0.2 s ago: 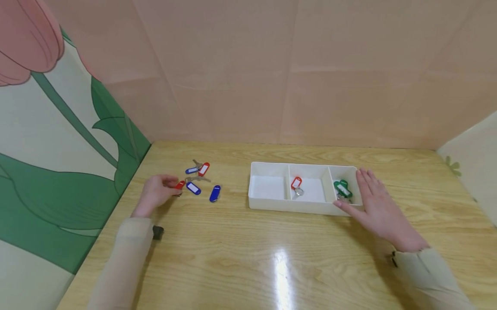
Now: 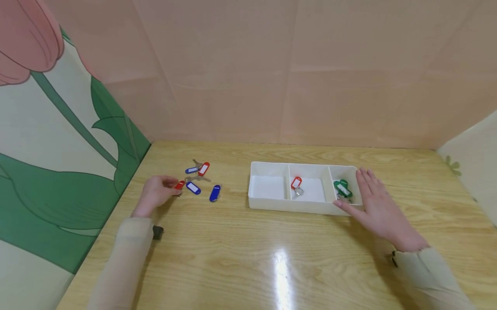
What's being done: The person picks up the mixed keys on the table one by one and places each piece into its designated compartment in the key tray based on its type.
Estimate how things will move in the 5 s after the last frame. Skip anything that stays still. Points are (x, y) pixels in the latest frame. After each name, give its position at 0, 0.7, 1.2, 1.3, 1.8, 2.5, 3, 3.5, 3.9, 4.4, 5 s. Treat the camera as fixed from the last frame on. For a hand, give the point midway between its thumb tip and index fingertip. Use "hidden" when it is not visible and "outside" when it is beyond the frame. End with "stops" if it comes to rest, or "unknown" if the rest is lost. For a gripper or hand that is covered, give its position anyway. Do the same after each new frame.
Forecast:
key with red tag: (179, 186) (179, 185) (179, 184) (179, 184) (177, 179) (178, 173) (181, 171) (185, 166) (190, 165) (196, 165) (206, 167)
left hand: (188, 186) (186, 184) (185, 182) (185, 182) (185, 177) (185, 169) (188, 166) (192, 163) (197, 161) (205, 162) (214, 163)

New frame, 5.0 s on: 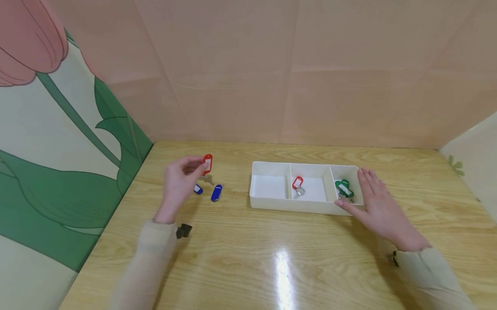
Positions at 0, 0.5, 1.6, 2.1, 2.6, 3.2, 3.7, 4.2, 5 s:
key with red tag: (207, 166) (214, 167) (230, 166) (234, 168) (239, 168) (250, 168) (260, 172) (265, 172) (280, 174)
left hand: (215, 163) (223, 164) (237, 163) (241, 165) (246, 165) (257, 165) (267, 168) (272, 169) (288, 170)

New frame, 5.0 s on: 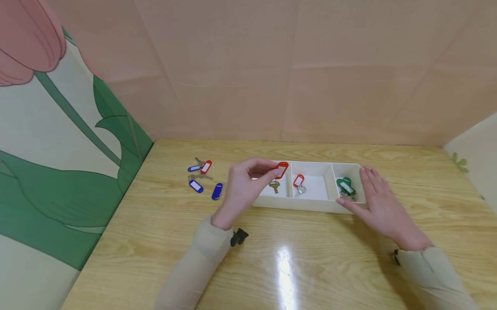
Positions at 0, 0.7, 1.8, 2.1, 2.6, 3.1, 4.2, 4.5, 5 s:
key with red tag: (280, 173) (305, 170) (317, 169) (316, 173) (316, 176) (317, 178) (313, 187) stops
left hand: (288, 169) (314, 167) (326, 167) (326, 170) (326, 174) (327, 176) (326, 167) (324, 167) (320, 166)

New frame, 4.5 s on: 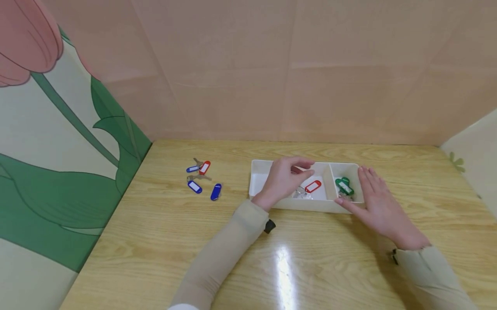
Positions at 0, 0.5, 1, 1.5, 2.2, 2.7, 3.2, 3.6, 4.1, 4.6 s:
left hand: (323, 167) (318, 167) (311, 165) (303, 164) (290, 161) (276, 156) (262, 153) (251, 152) (241, 150) (232, 150)

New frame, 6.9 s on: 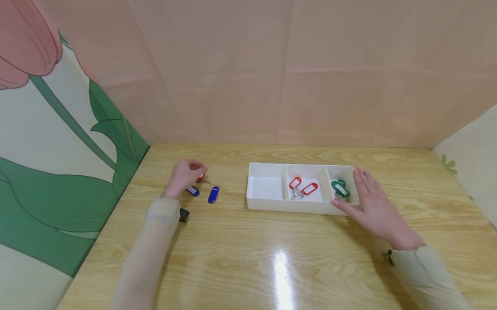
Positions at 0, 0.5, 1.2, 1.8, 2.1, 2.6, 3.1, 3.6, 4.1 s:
key with red tag: (201, 177) (209, 178) (213, 181) (213, 180) (212, 177) (212, 174) (212, 169) (215, 167) (219, 165)
left hand: (214, 166) (219, 172) (222, 179) (221, 176) (221, 173) (221, 169) (221, 166) (224, 162) (228, 161)

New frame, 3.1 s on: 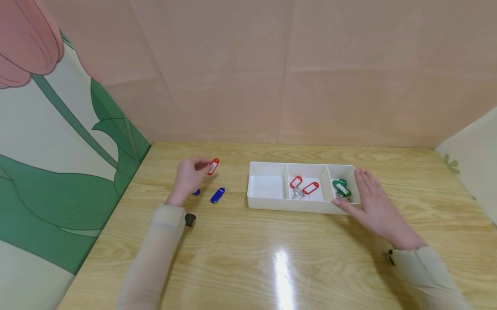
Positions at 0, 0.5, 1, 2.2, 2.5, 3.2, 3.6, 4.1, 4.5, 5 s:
key with red tag: (213, 168) (216, 166) (220, 164) (226, 165) (227, 164) (228, 165) (228, 165) (230, 164) (232, 163) (235, 163)
left hand: (222, 165) (225, 161) (229, 160) (234, 161) (235, 161) (237, 161) (236, 161) (239, 160) (240, 160) (243, 160)

